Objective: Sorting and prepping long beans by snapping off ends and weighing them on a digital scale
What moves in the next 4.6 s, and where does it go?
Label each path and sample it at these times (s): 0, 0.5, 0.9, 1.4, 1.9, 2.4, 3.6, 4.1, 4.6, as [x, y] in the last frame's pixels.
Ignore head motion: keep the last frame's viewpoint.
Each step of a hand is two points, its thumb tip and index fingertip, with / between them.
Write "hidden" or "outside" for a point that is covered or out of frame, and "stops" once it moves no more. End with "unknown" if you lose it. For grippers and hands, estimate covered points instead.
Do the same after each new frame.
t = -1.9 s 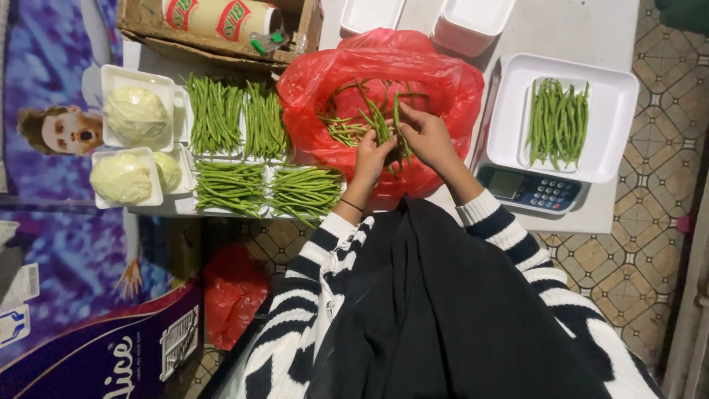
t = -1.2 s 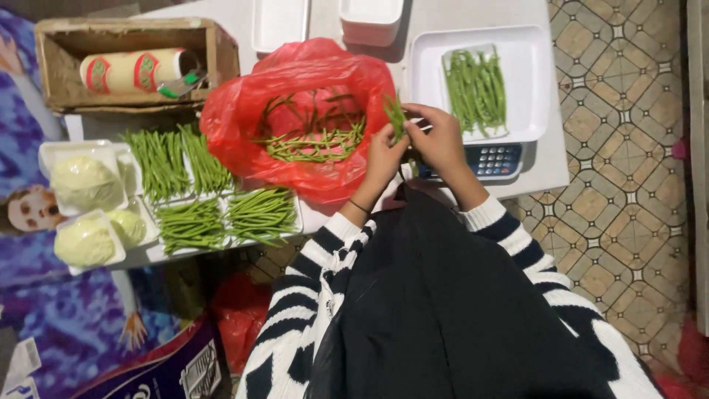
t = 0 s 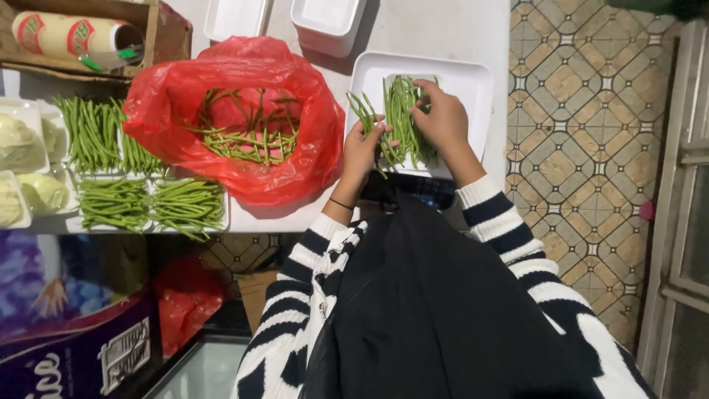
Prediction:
handful of green beans: [369, 122] [358, 126] [383, 114] [395, 113] [381, 110] [383, 115] stops
left hand: [380, 124]/[380, 114] [369, 124]/[370, 117] [396, 119]/[397, 107] [408, 122]/[411, 110] [392, 121]/[396, 108] [396, 126]/[396, 112] [396, 120]/[398, 110] [395, 122]/[398, 112] [399, 120]/[402, 108]
right hand: [413, 112]/[412, 83] [406, 105]/[407, 88] [395, 126]/[395, 121] [414, 128]/[417, 125] [435, 123]/[429, 118] [414, 120]/[414, 121] [432, 125]/[435, 113] [432, 122]/[431, 113] [419, 124]/[416, 122]

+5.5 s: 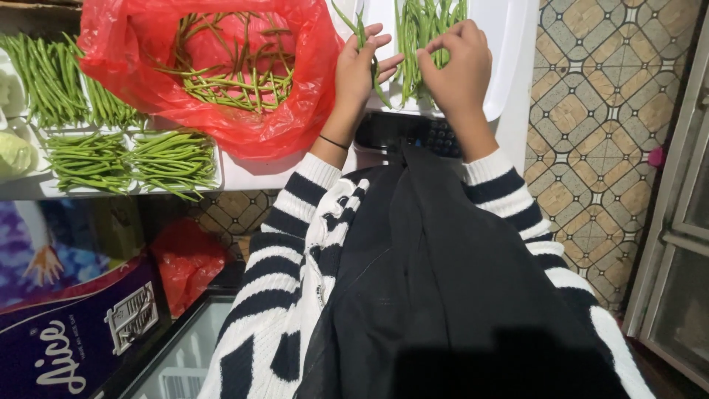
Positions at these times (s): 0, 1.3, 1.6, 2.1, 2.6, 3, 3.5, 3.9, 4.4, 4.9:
handful of green beans: [363, 42] [389, 31] [376, 30] [381, 32] [398, 33] hidden hidden hidden hidden hidden
left hand: [373, 37]/[381, 27] [400, 34]/[412, 19] [386, 35]/[399, 25] [388, 44]/[384, 21] [409, 38]/[403, 20] [414, 45]/[400, 32] [402, 50]/[398, 34] [404, 53]/[399, 38] [414, 65]/[400, 61] [419, 64]/[419, 56]
right hand: [423, 48]/[430, 55] [402, 67]/[404, 64] [458, 42]/[462, 48] [471, 71]/[471, 74] [469, 53]/[468, 52] [473, 58]/[475, 40] [467, 62]/[468, 45] [467, 61]/[465, 44] [471, 58]/[470, 41] [437, 62]/[432, 53]

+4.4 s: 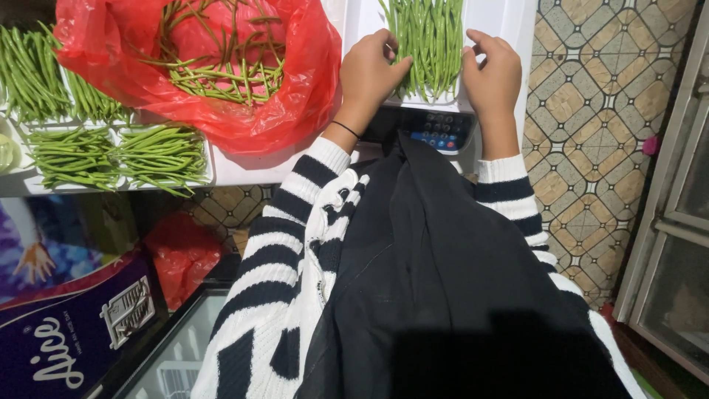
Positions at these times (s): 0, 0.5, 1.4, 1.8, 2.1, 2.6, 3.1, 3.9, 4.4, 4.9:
left hand: [410, 55]/[396, 50] [416, 53]/[416, 45] [398, 44]/[393, 24] [395, 43]/[393, 23] [396, 43]/[394, 24] [396, 42]/[394, 22] [392, 45]/[392, 27] [402, 57]/[403, 35] [401, 59]/[405, 38] [368, 51]/[381, 44]
right hand: [469, 47]/[468, 29] [434, 52]/[429, 41] [470, 48]/[463, 51] [462, 51]/[460, 59] [459, 48]/[462, 40] [456, 55]/[463, 33] [466, 48]/[468, 30] [463, 47]/[468, 22] [446, 53]/[452, 21] [478, 44]/[466, 42]

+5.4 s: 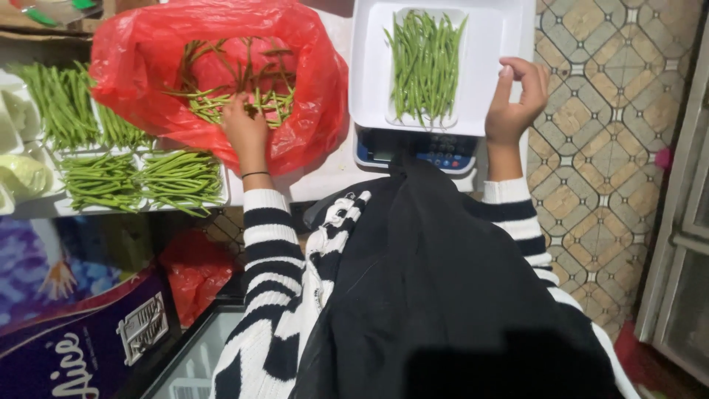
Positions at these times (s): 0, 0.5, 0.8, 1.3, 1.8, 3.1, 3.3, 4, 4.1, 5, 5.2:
small bunch of green beans: hidden hidden hidden [232, 89] [290, 77] [327, 78] [332, 80] [326, 91] [325, 87] [321, 98] [316, 106]
left hand: [256, 115]/[247, 95] [270, 120]/[252, 102] [258, 119]/[250, 105] [236, 109]/[235, 96] [267, 120]/[259, 109] [324, 115]/[319, 115] [246, 87]/[236, 78] [222, 100]/[218, 97] [205, 96]/[200, 90] [309, 109]/[298, 105] [317, 110]/[305, 106]
right hand: [511, 67]/[500, 61] [423, 94]/[420, 93] [386, 117]/[382, 116] [322, 134]/[317, 130] [291, 97]/[281, 93] [323, 86]/[319, 91] [326, 88]/[324, 97] [322, 100]/[319, 106] [321, 98]/[318, 102] [317, 105]/[309, 94] [320, 103]/[304, 93]

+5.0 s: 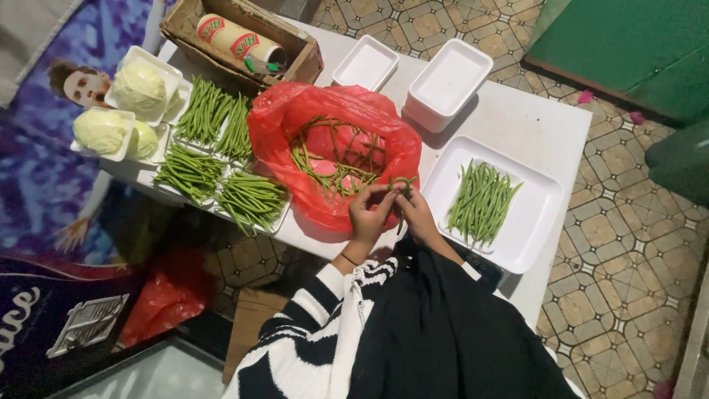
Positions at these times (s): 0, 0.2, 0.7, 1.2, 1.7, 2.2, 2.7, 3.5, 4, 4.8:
small bunch of green beans: [403, 191] [397, 195] [412, 196] [408, 200] [412, 195] [416, 187] [419, 190] [479, 207] [523, 201] [524, 207]
left hand: [394, 194]/[387, 187] [400, 197]/[393, 190] [338, 167]/[328, 156] [322, 169]/[323, 171] [337, 157]/[332, 157] [393, 179]/[394, 176] [410, 189]/[407, 187] [469, 211]/[468, 195] [474, 188]/[471, 178] [457, 188]/[459, 179]
right hand: [396, 194]/[392, 185] [398, 194]/[389, 183] [411, 190]/[404, 197] [396, 201]/[399, 198] [401, 197]/[404, 193] [406, 194]/[406, 185] [415, 194]/[410, 184] [473, 199]/[476, 198] [516, 200]/[513, 194] [517, 207]/[517, 196]

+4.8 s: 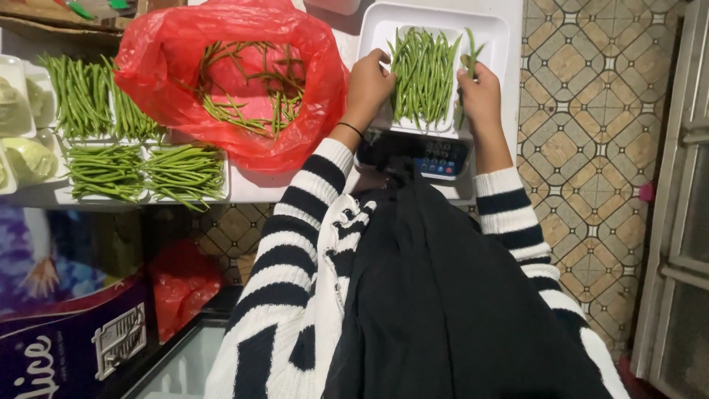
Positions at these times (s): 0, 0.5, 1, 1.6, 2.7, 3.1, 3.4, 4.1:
small bunch of green beans: [470, 67] [466, 70] [469, 72] [470, 69] [473, 63] [448, 55] [451, 47] hidden
left hand: [391, 74]/[391, 62] [403, 72]/[396, 61] [413, 79]/[401, 55] [428, 77]/[422, 48] [415, 86]/[418, 88] [440, 68]/[442, 64] [436, 62]/[436, 57] [416, 73]/[406, 71]
right hand: [461, 69]/[460, 56] [453, 71]/[454, 62] [453, 72]/[453, 76] [462, 71]/[468, 68] [463, 61]/[471, 60] [441, 58]/[449, 58] [441, 59]/[441, 52] [422, 77]/[439, 57]

